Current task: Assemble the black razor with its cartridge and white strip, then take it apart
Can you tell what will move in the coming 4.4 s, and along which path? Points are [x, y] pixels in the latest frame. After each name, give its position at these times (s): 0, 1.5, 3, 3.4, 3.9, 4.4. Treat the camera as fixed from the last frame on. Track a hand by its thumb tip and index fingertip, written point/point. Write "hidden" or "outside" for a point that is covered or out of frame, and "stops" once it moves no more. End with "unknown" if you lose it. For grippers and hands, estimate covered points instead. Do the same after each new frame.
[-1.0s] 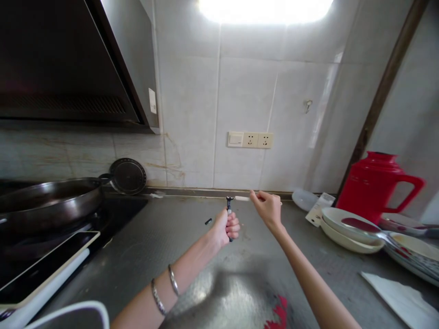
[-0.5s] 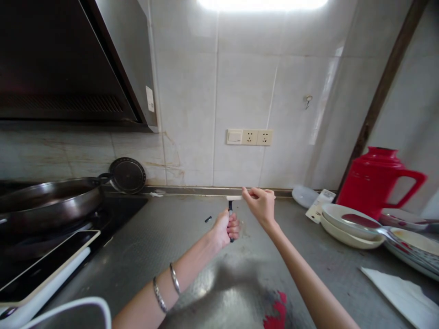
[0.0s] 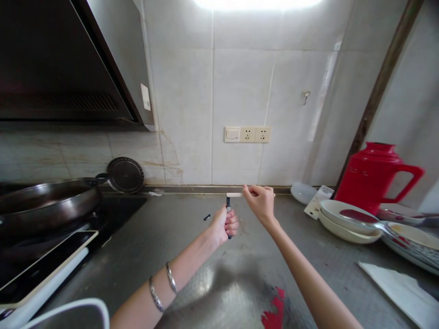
black and silver razor handle: [228, 215] [209, 195] [214, 202] stops
white toothbrush: [248, 195] [234, 200] [225, 248] stops
left hand: [231, 206]/[226, 217] [213, 187]/[206, 200] [219, 196]/[213, 207] stops
right hand: [247, 187]/[250, 198] [233, 200]/[236, 213] [233, 221]/[232, 224] [233, 225]/[230, 228] stops

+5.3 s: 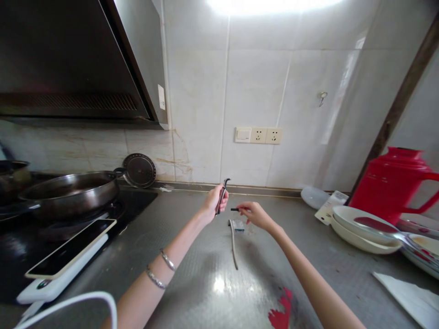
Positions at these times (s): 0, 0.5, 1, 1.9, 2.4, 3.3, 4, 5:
black and silver razor handle: [222, 196] [224, 203] [233, 210] [231, 211] [231, 212] [232, 211] [217, 210] [224, 236]
black razor cartridge: [235, 209] [235, 192] [235, 189] [234, 192] [233, 194] [232, 194] [213, 191] [221, 221]
left hand: [224, 186]/[227, 197] [228, 199]/[229, 203] [237, 211]/[235, 213] [235, 211]/[234, 213] [234, 212]/[234, 214] [234, 210]/[235, 212] [223, 202]/[221, 206] [214, 204]/[212, 210]
right hand: [241, 211]/[235, 211] [243, 195]/[238, 192] [242, 192]/[238, 190] [241, 194]/[237, 193] [240, 195]/[235, 194] [240, 195]/[235, 194] [222, 213]/[228, 222] [227, 236]/[228, 244]

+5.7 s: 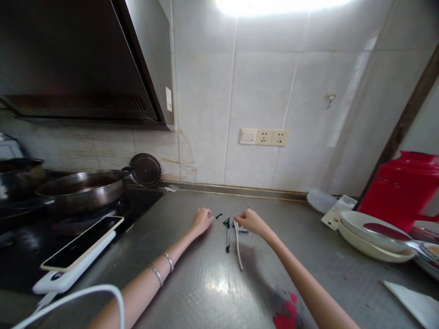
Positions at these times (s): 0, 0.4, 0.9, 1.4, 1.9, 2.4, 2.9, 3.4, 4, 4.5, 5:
black and silver razor handle: [228, 237] [228, 237] [228, 237] [228, 237] [228, 237] [228, 237] [228, 237] [228, 236] [227, 231] [228, 211] [247, 208]
dark razor cartridge with green strip: [219, 216] [220, 216] [220, 209] [229, 211] [239, 215] [243, 227] stops
black razor cartridge: [226, 221] [226, 221] [226, 221] [226, 221] [226, 221] [226, 221] [226, 221] [228, 220] [227, 213] [225, 196] [243, 193]
left hand: [213, 218]/[212, 216] [219, 217]/[218, 219] [216, 208]/[218, 211] [226, 209]/[227, 214] [226, 206]/[227, 212] [227, 206]/[227, 214] [227, 208]/[227, 215] [233, 228]/[226, 232] [229, 222]/[225, 226] [229, 205]/[226, 210] [238, 207]/[232, 210]
right hand: [235, 219]/[239, 229] [240, 213]/[243, 223] [241, 208]/[240, 211] [235, 215]/[234, 211] [244, 218]/[243, 217] [249, 228]/[248, 227] [248, 228]/[247, 228] [249, 221]/[247, 223] [245, 217]/[245, 221] [227, 218]/[234, 228] [250, 217]/[253, 226]

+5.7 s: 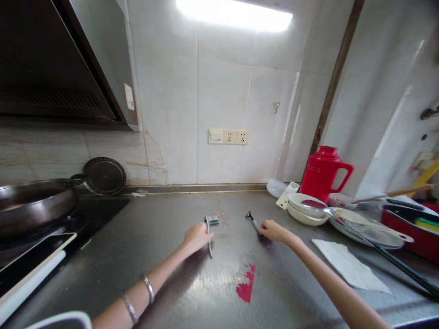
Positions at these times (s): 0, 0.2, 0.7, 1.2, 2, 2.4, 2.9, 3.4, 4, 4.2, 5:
white toothbrush: [209, 237] [209, 236] [209, 236] [231, 231] [271, 227] [268, 230] [263, 232] stops
dark razor cartridge with green strip: [213, 220] [213, 220] [213, 220] [213, 220] [213, 220] [213, 220] [214, 220] [220, 218] [243, 224] [250, 224] [272, 223]
clear plastic cartridge case: [213, 220] [213, 220] [213, 220] [213, 220] [213, 220] [213, 220] [213, 221] [218, 218] [241, 224] [263, 214] [272, 224]
left hand: [212, 233]/[207, 238] [210, 234]/[207, 236] [209, 233]/[207, 235] [230, 232]/[228, 232] [212, 227]/[211, 214] [213, 227]/[213, 214] [212, 227]/[212, 214] [218, 225]/[216, 212] [235, 233]/[233, 215] [223, 225]/[222, 214] [198, 220]/[199, 216]
right hand: [259, 230]/[264, 237] [259, 231]/[264, 237] [254, 228]/[258, 235] [229, 220]/[229, 221] [264, 220]/[264, 225] [262, 223]/[261, 224] [266, 215]/[264, 215] [259, 218]/[255, 215] [248, 234]/[243, 219] [264, 223]/[257, 212] [276, 230]/[269, 219]

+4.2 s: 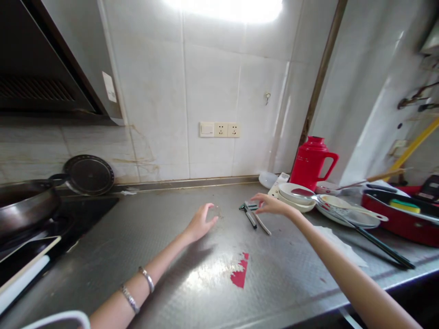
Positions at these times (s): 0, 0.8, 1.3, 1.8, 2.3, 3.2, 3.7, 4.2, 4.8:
dark razor cartridge with green strip: [243, 215] [263, 213] stops
clear plastic cartridge case: [255, 205] [263, 214] stops
left hand: [216, 218]/[215, 207] [192, 214]/[192, 210] [169, 212]/[171, 211] [149, 221]/[152, 215] [152, 223]/[154, 218] stops
right hand: [256, 214]/[250, 203] [267, 219]/[261, 209] [257, 202]/[260, 205] [227, 209]/[230, 214] [231, 217]/[226, 214] [231, 218]/[226, 214] [249, 208]/[247, 209] [254, 221]/[254, 221] [253, 219]/[253, 222]

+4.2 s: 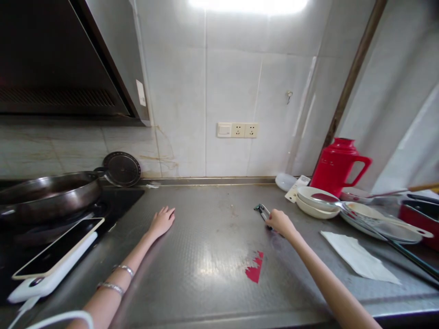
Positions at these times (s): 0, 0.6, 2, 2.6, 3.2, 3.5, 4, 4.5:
black and silver razor handle: [265, 218] [264, 214] [204, 217] stops
white toothbrush: [266, 210] [266, 210] [266, 210] [265, 213] [272, 220] [271, 219] [228, 220] [216, 221]
black razor cartridge: [257, 207] [256, 205] [201, 204] stops
left hand: [173, 214]/[174, 209] [174, 213]/[175, 209] [204, 214]/[203, 221] stops
right hand: [270, 222]/[269, 222] [268, 220]/[268, 222] [244, 217]/[248, 223] [266, 215]/[268, 220] [272, 218]/[275, 221] [270, 218]/[273, 223] [228, 218]/[231, 222] [215, 217]/[218, 220]

